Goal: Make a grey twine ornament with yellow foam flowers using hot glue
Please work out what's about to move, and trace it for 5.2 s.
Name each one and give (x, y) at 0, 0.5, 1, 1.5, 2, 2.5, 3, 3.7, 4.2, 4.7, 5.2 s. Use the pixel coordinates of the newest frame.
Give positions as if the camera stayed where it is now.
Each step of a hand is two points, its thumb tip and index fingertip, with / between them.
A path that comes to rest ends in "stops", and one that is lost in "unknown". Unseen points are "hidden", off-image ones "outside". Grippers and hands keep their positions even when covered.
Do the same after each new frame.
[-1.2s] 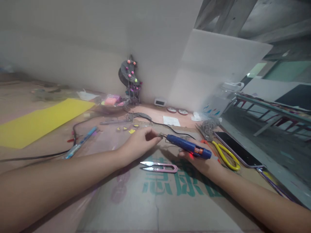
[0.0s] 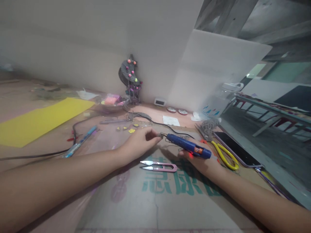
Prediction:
blue hot glue gun: (188, 146) (187, 146) (188, 145) (186, 145) (195, 135) (195, 118) (184, 115) stops
small grey twine coil: (161, 135) (161, 135) (160, 135) (160, 135) (159, 133) (162, 137) (163, 138) (163, 138) (162, 138) (163, 141) (164, 141)
left hand: (160, 138)/(158, 139) (160, 138)/(158, 139) (160, 138)/(158, 139) (159, 136)/(157, 138) (158, 134)/(156, 136) (159, 138)/(158, 140) (160, 141)/(160, 142) (161, 139)/(160, 141) (160, 140)/(159, 141) (162, 142)/(161, 145) (161, 142)/(161, 145)
right hand: (180, 150)/(186, 154) (181, 149)/(187, 153) (181, 149)/(185, 153) (179, 150)/(184, 153) (189, 140)/(185, 143) (191, 123)/(190, 121) (184, 119)/(186, 117) (169, 139)/(166, 130) (168, 144)/(167, 139) stops

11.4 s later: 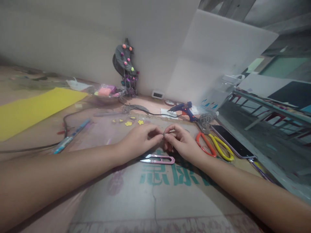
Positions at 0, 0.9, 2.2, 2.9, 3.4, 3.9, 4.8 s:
left hand: (162, 136)/(162, 141) (161, 134)/(161, 140) (162, 132)/(160, 138) (161, 134)/(160, 138) (161, 132)/(159, 138) (162, 132)/(159, 139) (161, 132)/(157, 136)
right hand: (164, 134)/(165, 135) (162, 139)/(163, 134) (164, 135)/(163, 140) (164, 136)/(162, 140) (164, 136)/(162, 139) (165, 136)/(162, 139) (173, 136)/(172, 130)

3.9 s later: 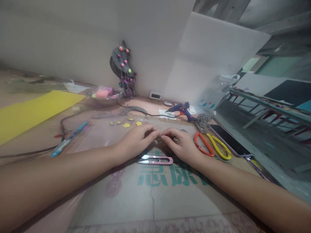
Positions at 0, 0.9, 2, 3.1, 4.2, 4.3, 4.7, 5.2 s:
small grey twine coil: (159, 136) (160, 133) (159, 133) (157, 129) (159, 131) stops
pink thread snips: (155, 160) (155, 160) (181, 118) (167, 130) (166, 131) stops
left hand: (160, 133)/(157, 140) (159, 133)/(155, 137) (158, 133)/(155, 137) (156, 129)/(155, 131) (157, 131)/(155, 135) (157, 132)/(156, 135) (158, 134)/(156, 137) (158, 134)/(156, 138)
right hand: (162, 137)/(160, 139) (171, 137)/(169, 131) (182, 123)/(178, 116) (171, 133)/(166, 127) (171, 134)/(165, 128) (171, 134)/(165, 128) (170, 135)/(164, 130) (170, 135)/(163, 131)

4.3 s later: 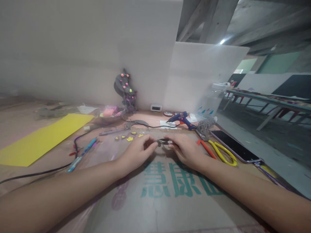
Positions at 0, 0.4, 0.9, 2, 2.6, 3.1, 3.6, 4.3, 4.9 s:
pink thread snips: (166, 142) (166, 143) (166, 144) (171, 150) stops
smartphone in purple case: (236, 146) (236, 146) (236, 146) hidden hidden (212, 151) (215, 151) (213, 152) (210, 147)
left hand: (157, 143)/(156, 146) (158, 145)/(156, 148) (158, 146)/(157, 149) (154, 138)/(152, 142) (156, 140)/(154, 143) (157, 141)/(154, 144) (157, 142)/(153, 144) (158, 143)/(153, 145) (158, 144)/(154, 147)
right hand: (171, 144)/(165, 139) (170, 145)/(164, 140) (170, 145)/(164, 142) (204, 136)/(199, 126) unknown

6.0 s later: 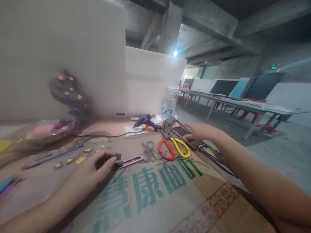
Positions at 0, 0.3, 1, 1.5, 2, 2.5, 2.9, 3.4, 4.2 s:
left hand: (117, 158)/(115, 160) (117, 158)/(115, 160) (113, 157)/(111, 159) (113, 157)/(111, 160) (113, 154)/(114, 157) (117, 159)/(118, 163) (117, 160)/(118, 166) (119, 161)/(118, 166) (119, 160)/(120, 163)
right hand: (183, 137)/(183, 126) (175, 125)/(176, 128) (114, 184)/(112, 182) (114, 180)/(119, 177) (121, 162)/(125, 166) (123, 158)/(120, 159) (121, 160)/(120, 159) (122, 160)/(121, 161) (123, 157)/(122, 160)

